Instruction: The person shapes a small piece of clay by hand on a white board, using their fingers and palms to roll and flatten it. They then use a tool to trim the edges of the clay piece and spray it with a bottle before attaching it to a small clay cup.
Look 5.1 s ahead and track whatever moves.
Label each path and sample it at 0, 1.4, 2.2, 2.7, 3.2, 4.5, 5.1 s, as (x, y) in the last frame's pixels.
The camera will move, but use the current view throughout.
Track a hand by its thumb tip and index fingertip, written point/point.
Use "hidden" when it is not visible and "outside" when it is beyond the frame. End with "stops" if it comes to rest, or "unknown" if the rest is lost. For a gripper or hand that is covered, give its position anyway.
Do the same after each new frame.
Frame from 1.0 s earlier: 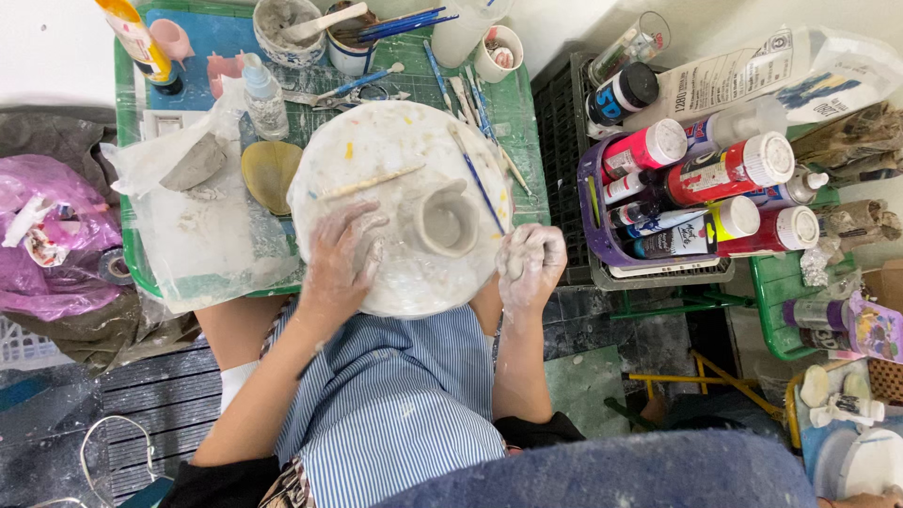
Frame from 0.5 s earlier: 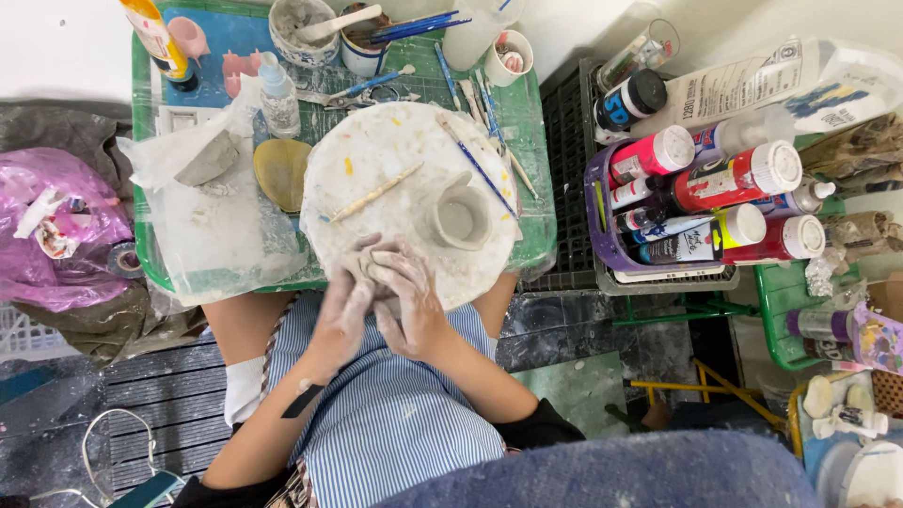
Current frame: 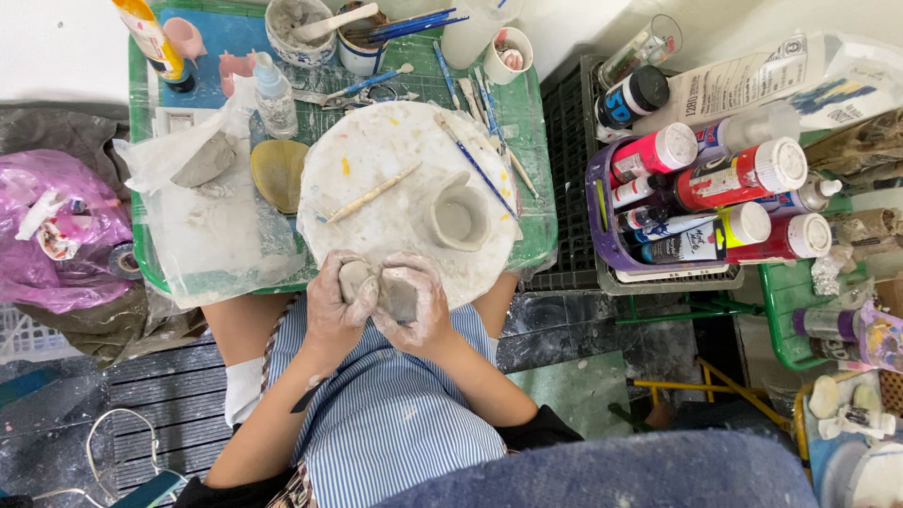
small clay cup: (457, 217) (457, 217) (463, 223) (447, 236) (411, 221) (401, 208) (410, 216)
small lump of grey clay: (378, 289) (404, 165) (463, 171) stops
metal scissors: (350, 97) (350, 97) (366, 100) (417, 59) (506, 242) (475, 275) (484, 255)
left hand: (375, 282)/(362, 264) (391, 199)/(388, 164) (381, 229)/(387, 203) (385, 244)/(386, 212) (409, 279)/(412, 253) (375, 207)/(377, 155) (372, 221)/(381, 171)
right hand: (373, 308)/(395, 269) (535, 293)/(528, 285) (408, 105)/(404, 88) (432, 60)/(434, 50) (533, 253)/(532, 242) (472, 309)/(486, 273) (480, 293)/(497, 258)

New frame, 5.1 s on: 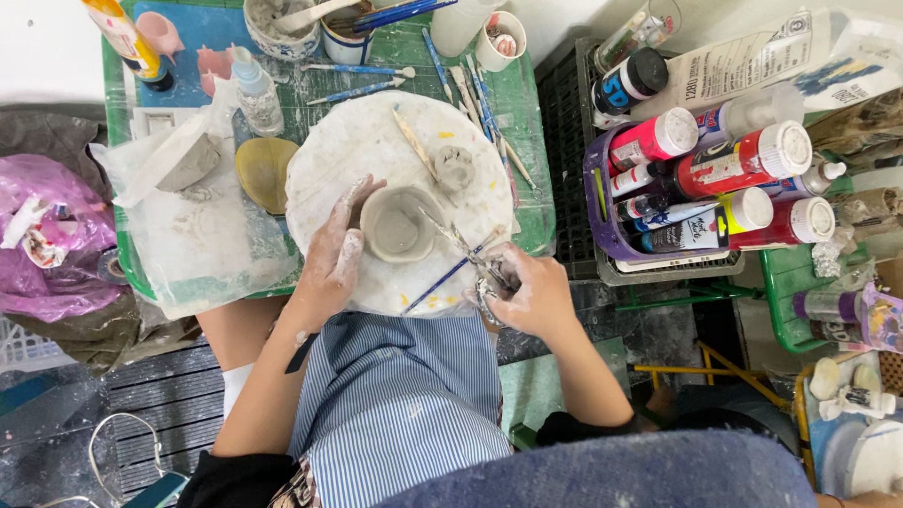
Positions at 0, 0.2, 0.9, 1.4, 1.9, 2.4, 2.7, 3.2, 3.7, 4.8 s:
small clay cup: (398, 223) (393, 224) (392, 224) (389, 222) (390, 224) (392, 219) (385, 211) stops
metal scissors: (476, 260) (476, 256) (479, 242) (475, 227) (471, 207) (467, 188) (456, 175) (473, 152) (481, 171) (437, 163)
left hand: (358, 230)/(366, 177) (363, 230)/(370, 181) (361, 236)/(366, 187) (366, 228)/(367, 187) (361, 225)/(362, 190) (349, 221)/(356, 190) (354, 218)/(370, 170) (356, 205)/(372, 169) stops
right hand: (472, 297)/(489, 260) (485, 290)/(492, 254) (504, 272)/(497, 238) (491, 258)/(490, 215) (503, 231)/(495, 199) (498, 225)/(487, 179) (490, 217)/(479, 172) (512, 193)/(502, 155) (516, 228)/(510, 185) (494, 175)/(462, 163)

